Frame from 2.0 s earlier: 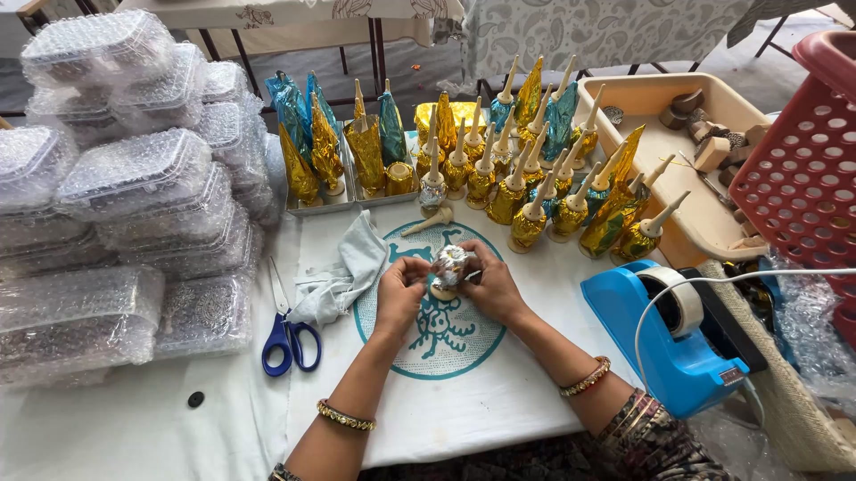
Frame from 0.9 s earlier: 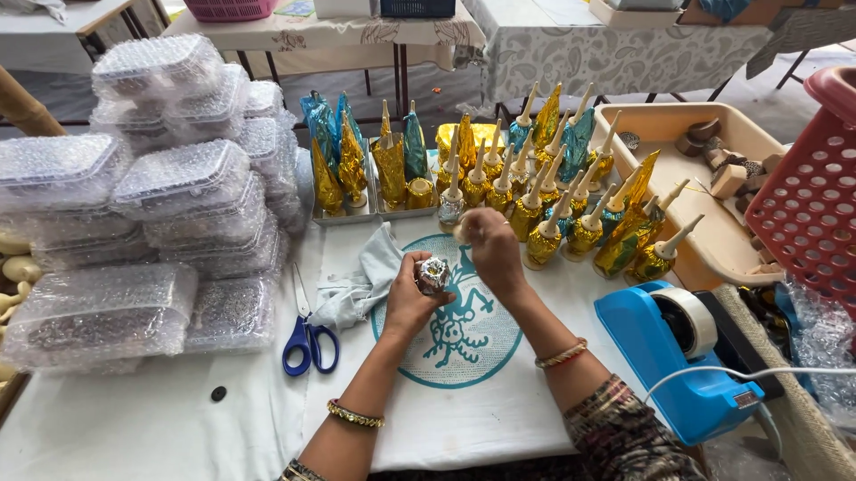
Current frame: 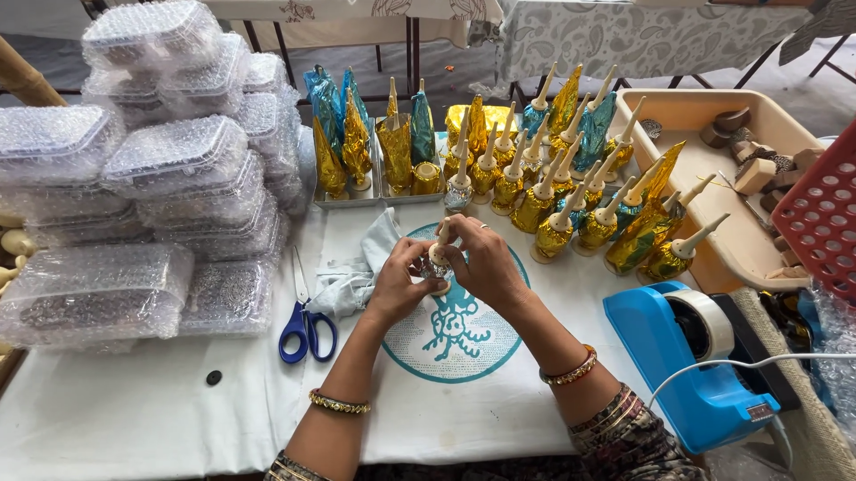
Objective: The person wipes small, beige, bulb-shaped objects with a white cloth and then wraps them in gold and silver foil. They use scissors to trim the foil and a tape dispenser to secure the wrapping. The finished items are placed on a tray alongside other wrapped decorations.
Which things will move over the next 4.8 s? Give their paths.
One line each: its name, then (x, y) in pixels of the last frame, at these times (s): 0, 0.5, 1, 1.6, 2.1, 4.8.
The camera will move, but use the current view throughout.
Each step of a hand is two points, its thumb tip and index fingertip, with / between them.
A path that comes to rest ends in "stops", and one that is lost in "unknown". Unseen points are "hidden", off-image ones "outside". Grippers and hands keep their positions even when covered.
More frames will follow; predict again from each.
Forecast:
silver foil-wrapped bulb: (436, 267) (436, 266) (435, 262) (478, 237) (480, 210) (490, 210)
beige pointed stem lid: (441, 243) (443, 239) (442, 239) (497, 218) (490, 186) (496, 186)
left hand: (448, 288)/(441, 248) (459, 282)/(440, 234) (454, 278)/(444, 238) (431, 278)/(422, 227) (431, 281)/(427, 234) unknown
right hand: (442, 248)/(443, 233) (440, 248)/(442, 241) (446, 250)/(439, 237) (467, 245)/(478, 209) (470, 206)/(490, 178) (477, 419)/(473, 394)

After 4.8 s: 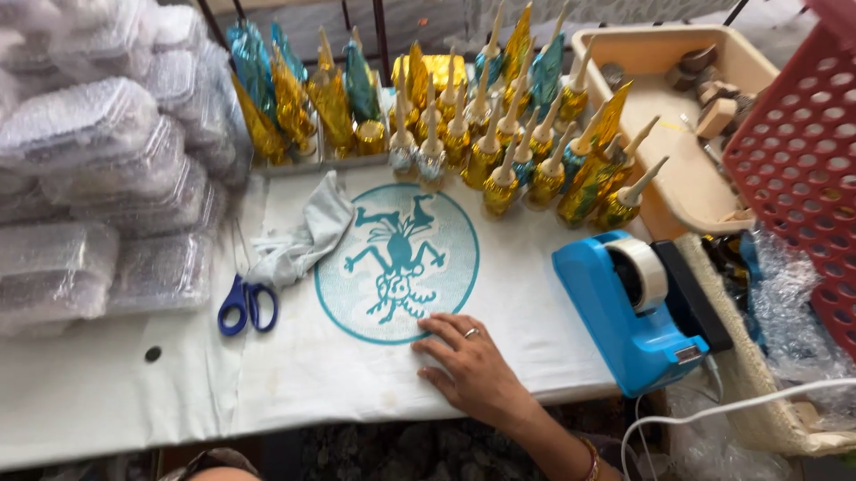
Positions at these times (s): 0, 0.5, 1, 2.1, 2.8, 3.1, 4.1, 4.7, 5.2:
right hand: (421, 375)/(419, 352) (421, 374)/(418, 350) (426, 373)/(421, 358) (429, 374)/(430, 351) (548, 359)/(543, 364) outside (751, 310)/(750, 282) (387, 308)/(381, 312) (335, 312)/(320, 285)

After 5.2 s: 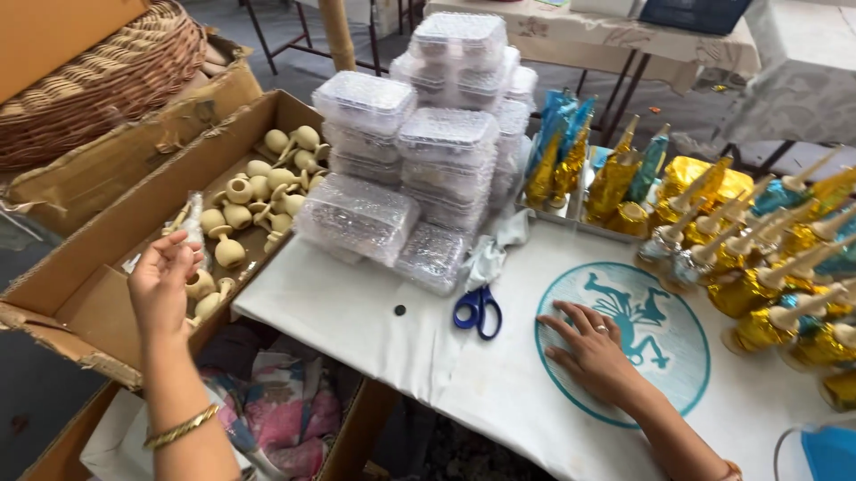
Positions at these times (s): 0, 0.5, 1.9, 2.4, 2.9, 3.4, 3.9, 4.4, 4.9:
white cloth: (492, 251) (492, 251) (492, 251) (492, 251) (525, 226) (588, 261) (616, 312) (624, 314) (623, 312)
beige bulb-shaped pot: hidden hidden (384, 181) (789, 306) (749, 297) stops
beige pointed stem lid: hidden hidden (341, 140) (612, 302) (598, 312) (611, 313) (616, 306) (622, 299) (619, 296)
left hand: (185, 248)/(185, 236) (290, 222)/(287, 214) (347, 195)/(348, 197) (620, 309)/(605, 295) (531, 267)/(542, 248) (583, 240)/(587, 229) (577, 307)/(581, 300) (617, 294)/(616, 293) (618, 298)/(606, 297)
right hand: (545, 352)/(537, 322) (544, 347)/(532, 319) (548, 338)/(543, 310) (599, 316)/(607, 285) (593, 322)/(593, 306) (582, 331)/(627, 275) (613, 321)/(614, 284) (614, 315)/(618, 283) (609, 314)/(622, 286)

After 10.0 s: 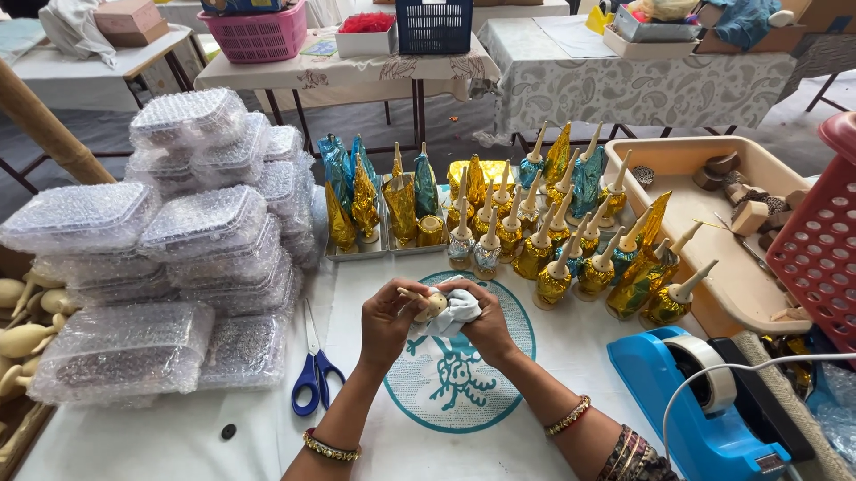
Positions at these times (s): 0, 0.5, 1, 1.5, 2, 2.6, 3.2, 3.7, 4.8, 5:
beige bulb-shaped pot: hidden hidden hidden (420, 304) (411, 300) (449, 308) (449, 300) (449, 301) (443, 308) (447, 311)
left hand: (425, 302)/(425, 292) (429, 304)/(421, 295) (425, 299)/(417, 294) (420, 326)/(422, 290) (425, 325)/(409, 291) (438, 308)/(446, 299) (469, 327)/(448, 299) (463, 325)/(437, 299) (428, 301)/(439, 299) (432, 302)/(442, 295)
right hand: (436, 325)/(437, 294) (431, 330)/(431, 301) (440, 328)/(434, 302) (463, 326)/(454, 305) (462, 317)/(456, 295) (449, 322)/(445, 295) (452, 313)/(456, 290) (459, 315)/(454, 290) (447, 317)/(449, 290) (450, 319)/(450, 291)

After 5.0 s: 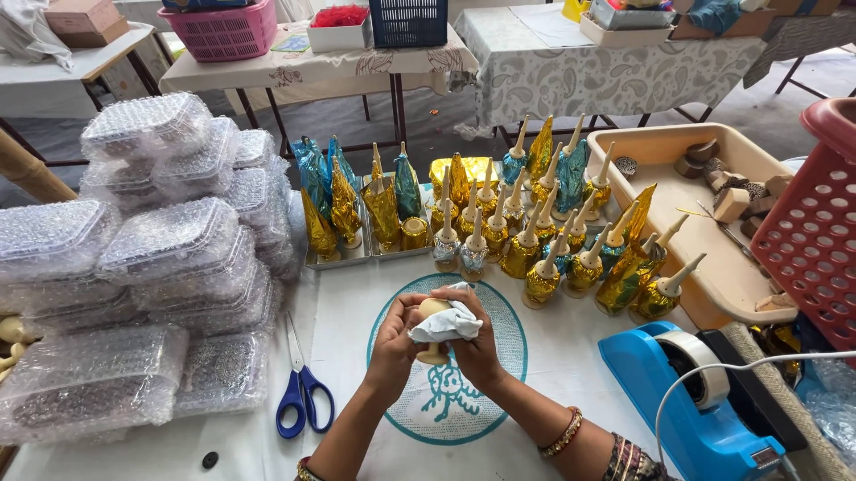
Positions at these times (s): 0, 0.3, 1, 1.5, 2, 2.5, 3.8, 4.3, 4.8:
white cloth: (448, 323) (448, 323) (449, 324) (452, 318) (452, 320) (461, 305) (410, 409) stops
beige bulb-shaped pot: (432, 317) (431, 316) (432, 313) (433, 313) (429, 313) (422, 311) (406, 313) (437, 321) (448, 331)
beige pointed stem lid: hidden hidden hidden hidden hidden hidden (436, 312) (461, 283) (450, 304)
left hand: (417, 310)/(427, 301) (432, 323)/(432, 303) (413, 307)/(424, 304) (436, 324)/(435, 305) (411, 307)/(425, 299) (439, 331)/(421, 292) (432, 316)/(400, 287) (456, 341)/(437, 305) (446, 347)/(441, 322)
right hand: (436, 325)/(434, 297) (435, 325)/(434, 297) (435, 325)/(436, 297) (443, 319)/(439, 293) (443, 324)/(439, 295) (448, 314)/(440, 284) (440, 322)/(432, 302) (451, 308)/(466, 268) (446, 328)/(441, 307)

